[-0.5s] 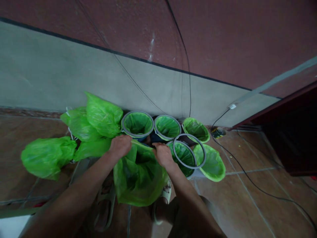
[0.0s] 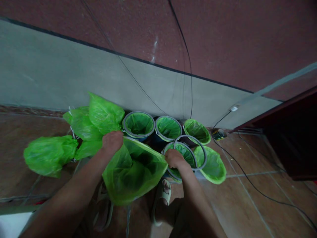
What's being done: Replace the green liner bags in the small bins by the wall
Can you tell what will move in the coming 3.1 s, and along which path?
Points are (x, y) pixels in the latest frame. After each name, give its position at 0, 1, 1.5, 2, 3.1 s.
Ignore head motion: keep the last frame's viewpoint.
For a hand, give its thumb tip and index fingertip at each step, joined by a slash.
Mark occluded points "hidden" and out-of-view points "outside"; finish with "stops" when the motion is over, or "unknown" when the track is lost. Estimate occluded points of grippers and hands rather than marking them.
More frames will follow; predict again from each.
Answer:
green plastic liner bag: (135, 169) (139, 168) (140, 169) (146, 166) (138, 173)
left hand: (122, 137)/(121, 139) (127, 139)/(128, 140) (132, 141)/(132, 141) (124, 137)/(124, 138) (129, 155)/(128, 152)
right hand: (166, 159)/(166, 162) (167, 153)/(165, 155) (157, 151)/(157, 152) (168, 156)/(169, 150) (153, 150)/(151, 151)

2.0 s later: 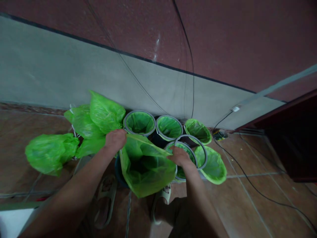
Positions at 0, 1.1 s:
green plastic liner bag: (146, 165) (138, 171)
left hand: (125, 135)/(125, 137) (130, 153)/(128, 151)
right hand: (168, 156)/(170, 149) (154, 150)/(152, 150)

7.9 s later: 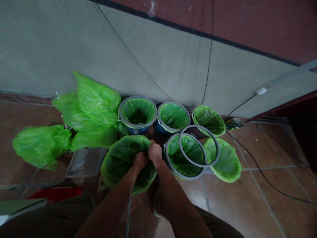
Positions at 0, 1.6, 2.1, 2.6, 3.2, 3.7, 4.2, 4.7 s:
right hand: (151, 146)/(149, 145) (150, 146)/(150, 141) (144, 140)/(140, 138) (144, 141)/(144, 134) (144, 142)/(141, 139) (134, 138)/(132, 138) (146, 150)/(149, 147) (135, 136)/(134, 137)

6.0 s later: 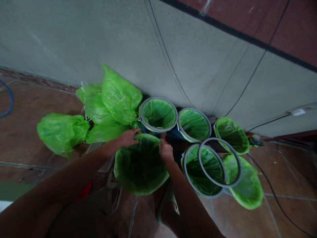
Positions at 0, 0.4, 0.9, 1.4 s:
left hand: (138, 141)/(141, 130) (144, 130)/(144, 133) (140, 142)/(143, 137) unknown
right hand: (159, 145)/(159, 142) (163, 140)/(164, 136) (157, 143)/(158, 138) (148, 136)/(145, 132)

